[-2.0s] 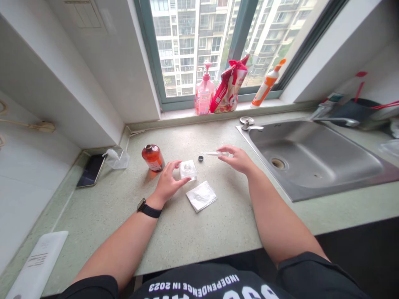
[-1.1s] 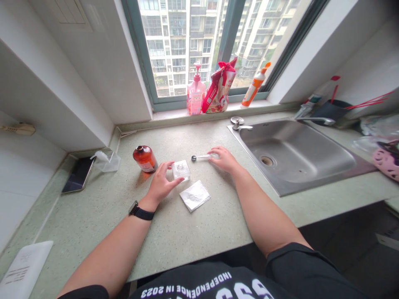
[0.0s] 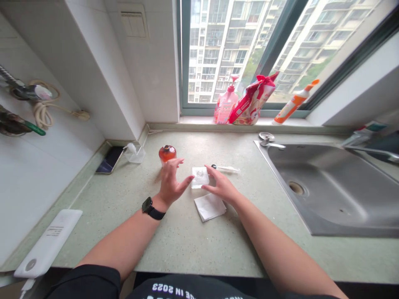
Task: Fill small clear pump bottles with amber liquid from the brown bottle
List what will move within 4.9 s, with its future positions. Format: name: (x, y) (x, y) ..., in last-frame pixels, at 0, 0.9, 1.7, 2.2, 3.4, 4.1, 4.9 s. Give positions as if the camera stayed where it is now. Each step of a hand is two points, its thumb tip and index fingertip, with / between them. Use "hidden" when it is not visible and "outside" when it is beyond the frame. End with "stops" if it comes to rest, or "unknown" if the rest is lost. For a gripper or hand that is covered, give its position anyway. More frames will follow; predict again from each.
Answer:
clear square bottle: (200, 177) (203, 173) (222, 152) (212, 143) (215, 156) stops
amber brown bottle: (168, 156) (174, 160) (188, 166) stops
left hand: (192, 175)/(182, 159) (180, 167)/(169, 151) (191, 177)/(184, 160) (192, 177)/(184, 159) (188, 173)/(184, 156) (190, 175)/(184, 157) (192, 176)/(184, 157)
right hand: (202, 188)/(202, 166) (203, 183)/(206, 166) (218, 161)/(229, 144) (210, 153)/(219, 135) (216, 164)/(211, 145) stops

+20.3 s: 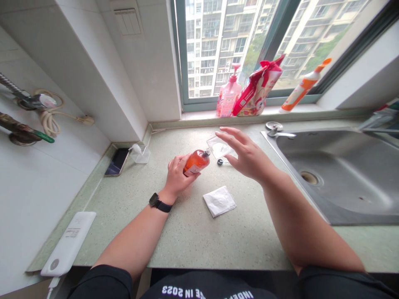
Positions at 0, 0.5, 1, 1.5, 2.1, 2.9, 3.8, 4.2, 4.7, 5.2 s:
clear square bottle: (218, 147) (218, 147) (217, 147) (217, 147) (216, 148) (214, 148) (213, 148) (211, 146) stops
right hand: (228, 153)/(214, 134) (227, 153)/(213, 134) (227, 153)/(212, 134) (224, 155)/(212, 135) (218, 157)/(212, 135) (213, 161)/(208, 137) stops

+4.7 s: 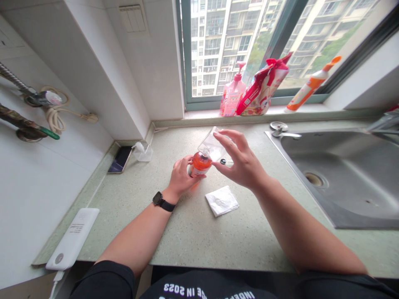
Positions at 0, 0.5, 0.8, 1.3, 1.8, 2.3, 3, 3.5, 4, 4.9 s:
clear square bottle: (213, 145) (212, 145) (212, 145) (211, 145) (211, 145) (212, 145) (216, 145) (217, 144) (219, 139) (209, 170)
amber brown bottle: (200, 164) (201, 164) (201, 164) (201, 164) (201, 164) (201, 164) (201, 164) (201, 164) (193, 158) (187, 152)
left hand: (206, 177)/(195, 158) (207, 178)/(195, 158) (207, 178)/(195, 158) (207, 177)/(195, 158) (207, 178)/(195, 158) (207, 178)/(195, 158) (207, 178)/(196, 158) (207, 177)/(195, 158) (198, 169)/(187, 153) (209, 182)/(200, 157)
right hand: (215, 160)/(214, 132) (214, 160)/(215, 132) (214, 160)/(214, 133) (215, 160)/(213, 134) (214, 161)/(214, 133) (215, 160)/(214, 133) (218, 159)/(218, 129) (219, 159)/(218, 132) (221, 156)/(230, 126) (216, 180)/(213, 161)

